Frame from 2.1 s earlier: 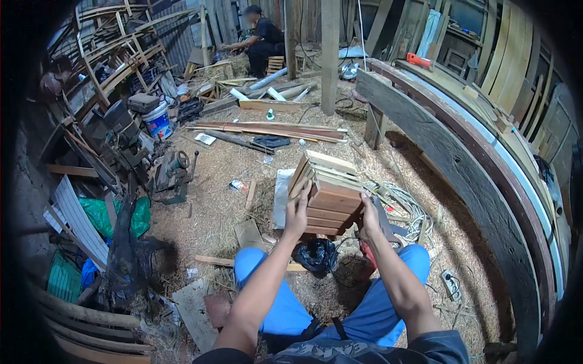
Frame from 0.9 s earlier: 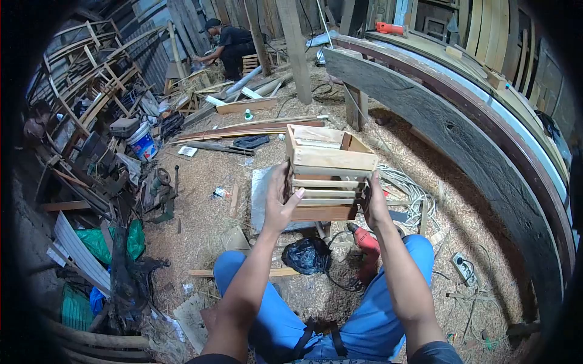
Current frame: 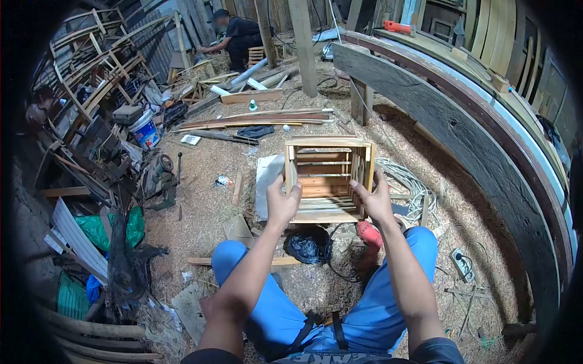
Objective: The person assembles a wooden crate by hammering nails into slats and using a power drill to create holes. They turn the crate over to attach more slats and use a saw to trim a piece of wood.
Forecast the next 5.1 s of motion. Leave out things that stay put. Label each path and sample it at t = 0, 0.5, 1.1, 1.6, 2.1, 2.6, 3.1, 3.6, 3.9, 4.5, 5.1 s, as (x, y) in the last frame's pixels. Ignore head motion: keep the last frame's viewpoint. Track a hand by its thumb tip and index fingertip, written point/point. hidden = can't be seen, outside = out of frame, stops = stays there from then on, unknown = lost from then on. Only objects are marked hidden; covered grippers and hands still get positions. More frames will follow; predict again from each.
slatted wooden crate: (329, 180) (329, 178) (303, 184) (289, 183) (290, 185) (328, 172) (328, 184) (358, 187) (380, 209) (303, 183) (274, 188)
left hand: (298, 182)/(296, 171) (296, 185)/(300, 174) (278, 187)/(280, 181) (266, 181)/(267, 183) (266, 188)/(266, 186) (281, 173)/(284, 160) (268, 171)/(293, 162) (314, 170)/(330, 169) (354, 195)/(355, 185) (276, 182)/(269, 170) (247, 186)/(244, 179)
right hand: (353, 181)/(361, 164) (360, 181)/(360, 164) (328, 175)/(330, 164) (314, 175)/(317, 166) (313, 174)/(314, 171) (376, 149)/(357, 155) (372, 159)/(356, 162) (407, 171)/(391, 173) (402, 208)/(409, 199) (328, 171)/(334, 160) (293, 171)/(296, 167)

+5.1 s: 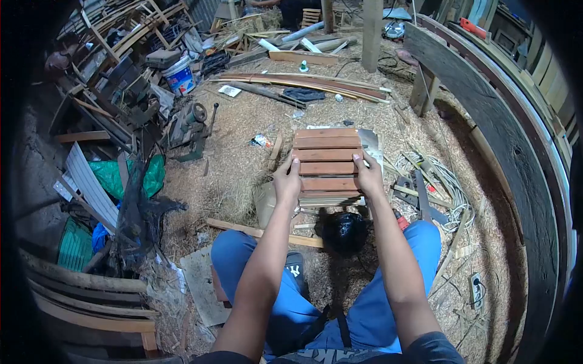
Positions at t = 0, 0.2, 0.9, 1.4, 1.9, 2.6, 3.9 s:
slatted wooden crate: (328, 167) (328, 167) (327, 169) (331, 167) (333, 167) (354, 162) (352, 163)
wooden-handled hammer: hidden hidden hidden hidden hidden (391, 157) (355, 158)
left hand: (297, 158)/(294, 148) (306, 158)/(302, 144) (315, 165)/(310, 153) (304, 159)/(296, 143) (303, 160)/(298, 149) (323, 156)/(319, 147) (320, 154)/(318, 149)
right hand: (353, 152)/(355, 147) (354, 152)/(359, 144) (354, 154)/(357, 147) (380, 158)/(377, 157) (365, 195)/(371, 188) (409, 195)/(410, 173) (397, 200)/(390, 170)

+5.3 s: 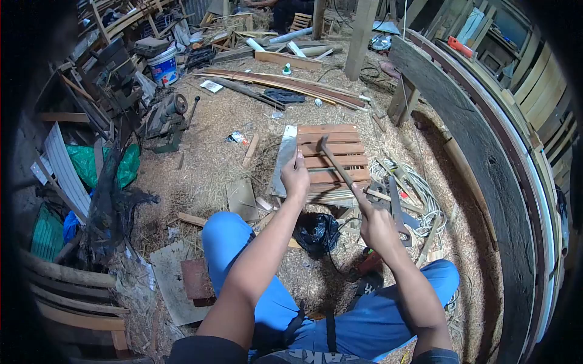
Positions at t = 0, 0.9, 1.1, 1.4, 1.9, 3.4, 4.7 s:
wooden-handled hammer: (340, 169) (338, 169) (337, 153) (324, 166) (322, 158) (378, 170) (391, 192)
right hand: (369, 214)/(357, 184) (368, 212)/(357, 181) (363, 208)/(355, 175) (355, 208)/(342, 176) (350, 194)/(337, 166) (395, 214)/(391, 186) (405, 238)/(405, 213)

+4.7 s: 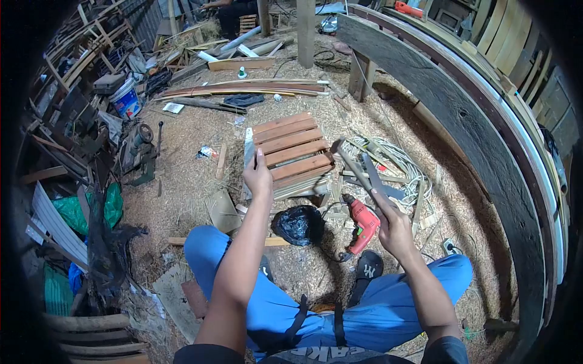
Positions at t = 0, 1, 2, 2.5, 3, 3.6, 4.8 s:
wooden-handled hammer: (355, 169) (348, 170) (336, 134) (343, 140) (336, 142) (329, 129) (353, 149)
left hand: (259, 148)/(260, 148) (254, 158)/(264, 155) (275, 181)/(270, 172) (276, 180)/(270, 171) (270, 179)/(267, 170) (254, 153)/(257, 159) (247, 148)/(248, 150)
right hand: (383, 212)/(375, 187) (354, 195)/(351, 198) (329, 163)/(330, 168) (336, 160)/(333, 168) (333, 165)/(328, 167) (326, 170)/(323, 163) (333, 166)/(329, 167)

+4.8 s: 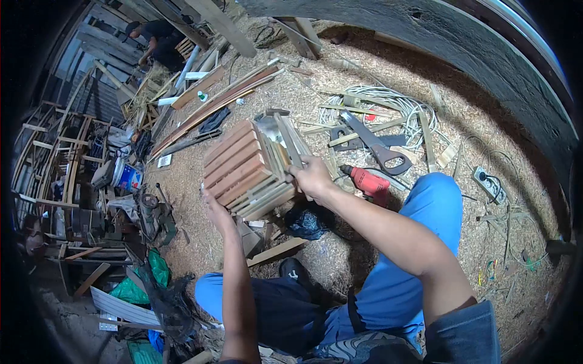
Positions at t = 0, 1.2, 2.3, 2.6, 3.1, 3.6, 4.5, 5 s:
slatted wooden crate: (251, 169) (226, 151) (229, 152) (229, 154) (235, 172) (238, 172) stops
wooden-handled hammer: (288, 142) (306, 198) stops
left hand: (204, 191)/(214, 185) (195, 199)/(202, 178) (200, 199)/(206, 180) (199, 198)/(204, 182) (210, 197)/(213, 184) (214, 196)/(217, 184) (288, 222)/(287, 221) (308, 234)/(307, 224)
right hand: (287, 164)/(287, 165) (284, 147)/(271, 157) (279, 146)/(278, 151) (284, 144)/(288, 128) (268, 166)/(263, 153) (271, 163)/(267, 152) (327, 207)/(326, 196) (321, 214)/(318, 211)

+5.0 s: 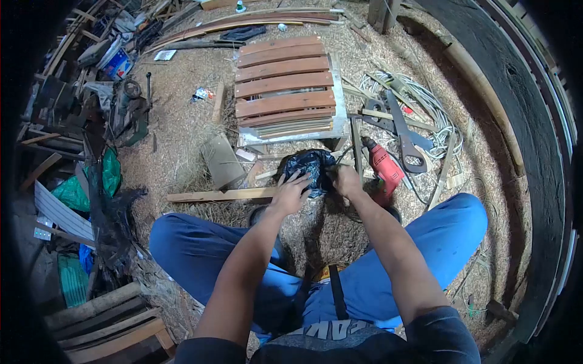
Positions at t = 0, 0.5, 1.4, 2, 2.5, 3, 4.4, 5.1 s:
red power drill: (385, 167) (384, 166) (439, 125) (390, 32) (380, 29) (381, 27) (352, 19) (349, 23)
left hand: (309, 189)/(311, 177) (332, 183)/(328, 168) (321, 144)/(323, 121) (314, 118)/(316, 82) (313, 118)/(316, 82) unknown
right hand: (330, 174)/(326, 170) (389, 170)/(399, 177) (447, 138)/(457, 117) (401, 45)/(394, 1) (393, 41)/(385, 2) (395, 38)/(387, 0) (343, 21)/outside (336, 26)/outside

